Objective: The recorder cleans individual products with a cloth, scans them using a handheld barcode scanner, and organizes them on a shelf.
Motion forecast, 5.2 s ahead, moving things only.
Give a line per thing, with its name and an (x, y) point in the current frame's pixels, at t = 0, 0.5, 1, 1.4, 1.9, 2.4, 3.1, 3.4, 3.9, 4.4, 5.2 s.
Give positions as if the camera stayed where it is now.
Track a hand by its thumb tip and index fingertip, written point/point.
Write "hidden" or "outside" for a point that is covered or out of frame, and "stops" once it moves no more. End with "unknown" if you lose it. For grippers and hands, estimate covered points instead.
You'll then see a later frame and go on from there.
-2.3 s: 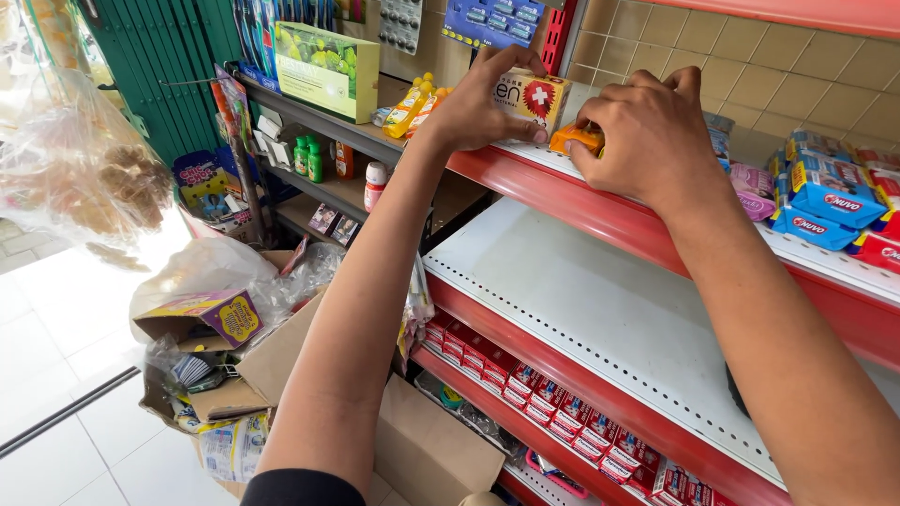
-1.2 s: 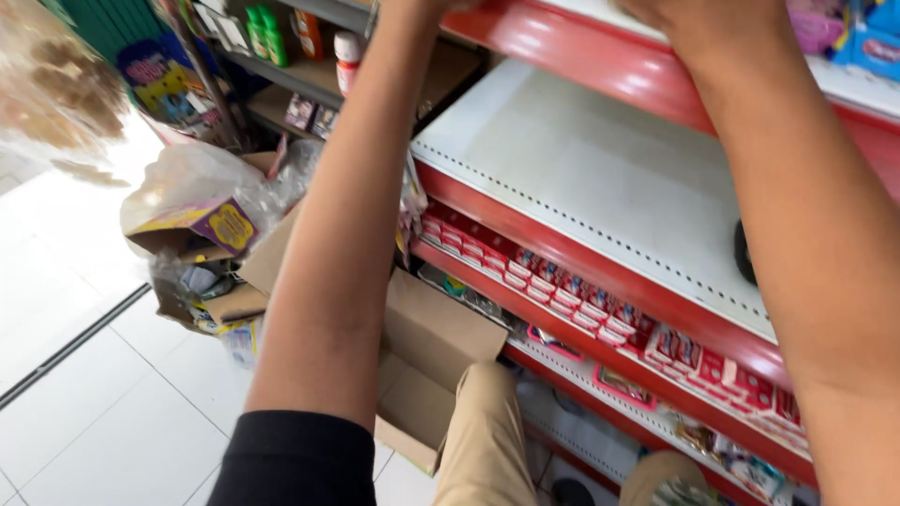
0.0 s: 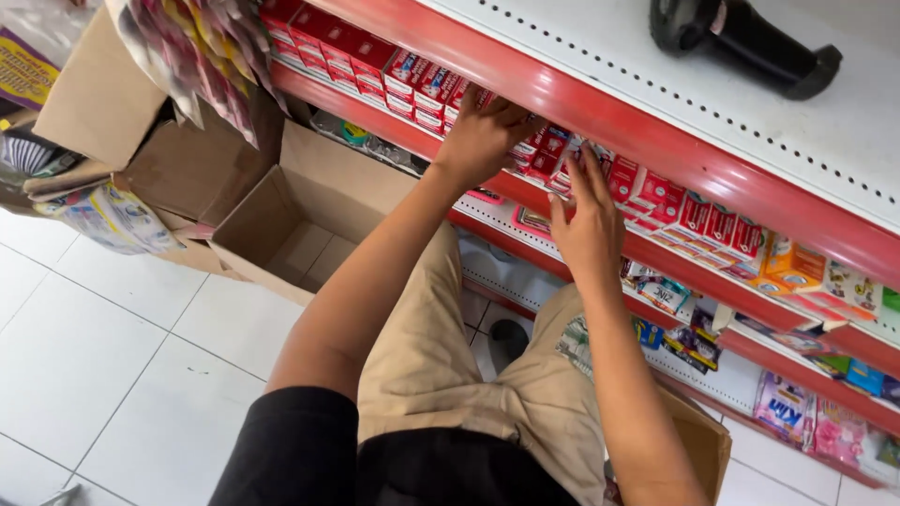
green checked cloth: (575, 344) (575, 344) (581, 357) (612, 369) (644, 401) (653, 396) (661, 401) (659, 399) (663, 391) (676, 390) (656, 412)
white soap box with yellow flower: hidden hidden (621, 416) (621, 416) (621, 416) (621, 416) (621, 416) (621, 416) (621, 416) (624, 413) (644, 385)
pale pink Giv soap box: hidden hidden hidden hidden (585, 456) (595, 449) (634, 452) (611, 465) (615, 450) (615, 450) hidden
left hand: (513, 168)/(546, 118) (520, 161)/(554, 112) (521, 150)/(560, 109) (572, 216)/(597, 181) (648, 389)/(649, 373) (653, 382)/(649, 370) (661, 388)/(663, 370) (657, 386)/(656, 373) (659, 377)/(657, 366) (665, 378)/(664, 368) (678, 415)/(678, 372)
right hand: (554, 197)/(567, 162) (575, 175)/(570, 152) (546, 377)/(575, 335) (569, 384)/(604, 346) (597, 460)/(607, 452) (587, 446)/(624, 432) (633, 460)/(639, 449) (604, 465)/(616, 451) (600, 455)/(615, 448) (621, 413)/(624, 408) (668, 436)/(663, 421)

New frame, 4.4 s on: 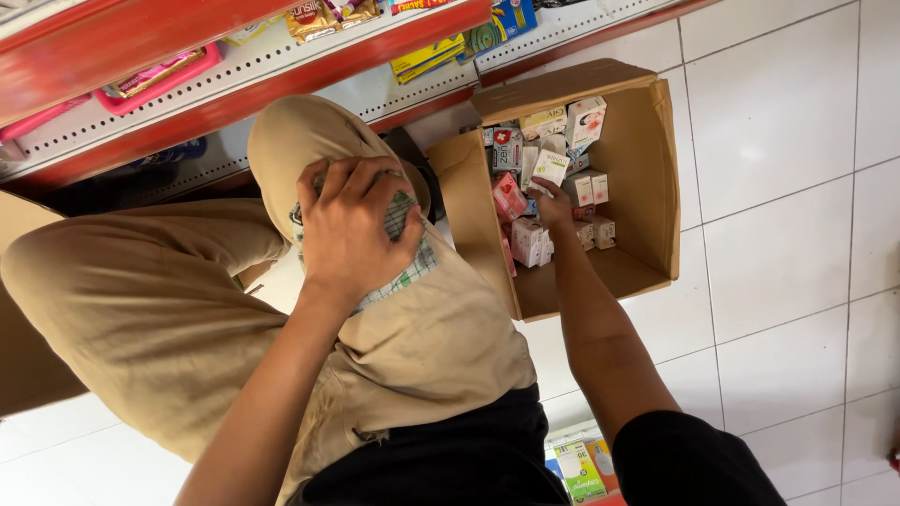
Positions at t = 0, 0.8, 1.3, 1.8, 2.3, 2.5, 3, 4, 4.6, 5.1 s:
green checked cloth: (397, 239) (410, 275) (370, 275) (212, 330) (251, 317) (241, 288) (251, 307) (299, 254) (314, 268) (314, 245)
white soap box with yellow flower: (550, 170) (473, 184) (323, 203) (301, 189) (333, 224) (355, 215) (334, 229) (342, 221) (335, 193) (316, 193)
left hand: (410, 209)/(401, 198) (461, 235)/(430, 180) (222, 214)/(283, 172) (192, 224)/(270, 201) (235, 256)/(272, 215) (266, 230)/(311, 209) (225, 270)/(282, 210) (257, 236)/(292, 211) (247, 233)/(264, 201) (249, 234)/(220, 200)
right hand: (530, 188)/(531, 179) (480, 257)/(467, 243) (367, 310)/(375, 260) (270, 331)/(249, 311) (272, 323)/(261, 298) (246, 284)/(247, 253) (257, 307)/(261, 279) (289, 248)/(302, 218) (301, 271)/(317, 250) (312, 250)/(322, 215)

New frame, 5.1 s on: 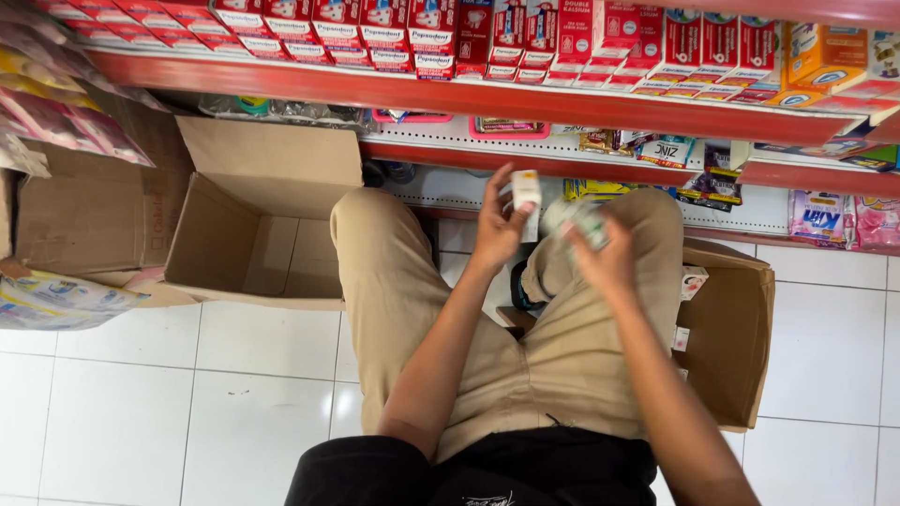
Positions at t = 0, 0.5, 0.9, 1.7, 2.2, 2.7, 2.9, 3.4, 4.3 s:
green checked cloth: (577, 224) (552, 202) (605, 198) (593, 250) stops
white soap box with yellow flower: (526, 201) (522, 205) (533, 200) outside outside outside outside outside outside
left hand: (522, 198)/(508, 169) (534, 229)/(522, 172) (541, 209)/(527, 143) outside outside outside outside outside outside
right hand: (567, 227)/(578, 210) (541, 215)/(557, 193) (589, 220)/(612, 186) outside outside outside outside outside outside

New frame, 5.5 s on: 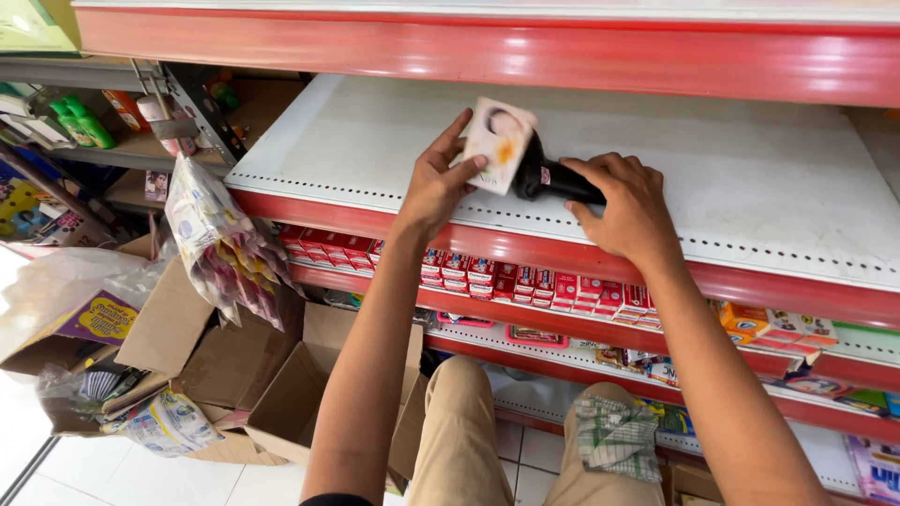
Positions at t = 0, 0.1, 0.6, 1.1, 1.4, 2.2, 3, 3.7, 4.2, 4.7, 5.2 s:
green checked cloth: (617, 437) (617, 437) (617, 437) (617, 437) (617, 437) (617, 437) (617, 437) (617, 437) (617, 437) (583, 434) (598, 439)
black barcode scanner: (551, 174) (591, 191) (569, 174) stops
white soap box with yellow flower: (498, 145) (532, 164) (879, 224) outside outside hidden hidden hidden hidden hidden hidden
white soap box with pink flower: hidden hidden outside outside outside outside outside outside (793, 467) (571, 378) (585, 410)
left hand: (483, 159)/(473, 116) (520, 169)/(502, 116) (838, 222)/(828, 180) (870, 249)/outside (873, 245)/(892, 179) outside outside/(733, 503) outside (731, 472)/(724, 441) (531, 364)/(533, 344) (578, 409)/(593, 399)
right hand: (569, 209)/(566, 163) (584, 206)/(596, 156) (845, 312)/(869, 282) (843, 321)/(887, 275) (845, 318)/(892, 272) outside outside outside outside (586, 442)/(590, 422) (617, 443)/(621, 419)

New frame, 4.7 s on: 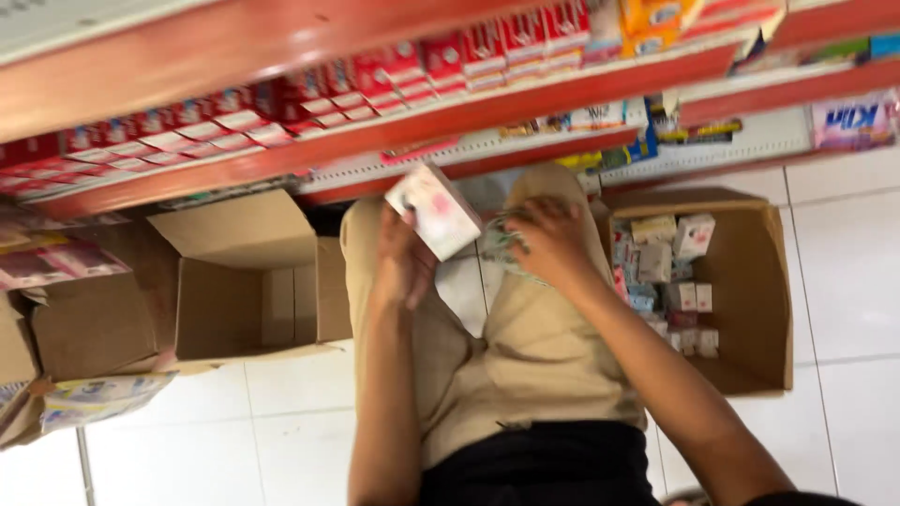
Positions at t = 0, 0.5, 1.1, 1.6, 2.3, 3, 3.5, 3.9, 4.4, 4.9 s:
green checked cloth: (506, 242) (518, 244) (526, 257) (514, 232) (516, 215) (522, 170) (536, 250) (576, 247) stops
black barcode scanner: outside outside outside outside outside outside outside outside (312, 128) (398, 137)
white soap box with pink flower: (433, 211) (434, 249) (401, 296) (390, 315) (383, 282) (352, 296) (323, 331) (38, 299) outside outside
left hand: (405, 207)/(405, 180) (489, 222)/(503, 203) (464, 225)/(495, 212) (455, 233)/(480, 213) (433, 213)/(464, 195) (469, 231)/(446, 216) (432, 231)/(400, 219) (179, 191)/(164, 158) outside/(40, 133) (2, 220)/(78, 153)
right hand: (514, 246)/(510, 225) (530, 241)/(524, 217) (502, 286)/(513, 242) (498, 250)/(501, 224) (499, 231)/(494, 213) (502, 213)/(505, 175) (523, 287)/(522, 238) (229, 45)/outside (329, 255)/(255, 192) (399, 268)/(389, 254)

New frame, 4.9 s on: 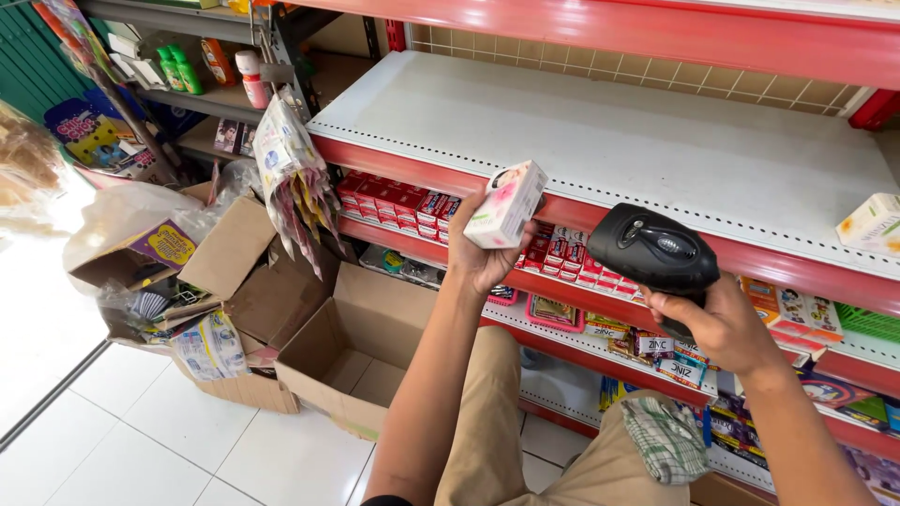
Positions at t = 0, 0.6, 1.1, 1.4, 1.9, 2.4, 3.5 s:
green checked cloth: (665, 437) (665, 437) (665, 437) (665, 437) (665, 437) (665, 437) (688, 200)
black barcode scanner: (655, 257) (629, 273) (608, 144) (616, 147) (616, 147) (616, 147) hidden
white soap box with pink flower: (505, 205) (521, 211) (562, 211) (674, 186) (871, 207) (872, 208) hidden
left hand: (479, 187)/(525, 185) (499, 192)/(542, 192) (554, 207)/(541, 164) (678, 202)/(664, 164) (870, 213)/(879, 175) (861, 222)/(884, 179) (375, 384)/(373, 390)
right hand: (654, 300)/(647, 293) (640, 320)/(628, 307) (617, 175)/(626, 132) (683, 201)/(689, 165) outside outside (662, 211)/(681, 186)

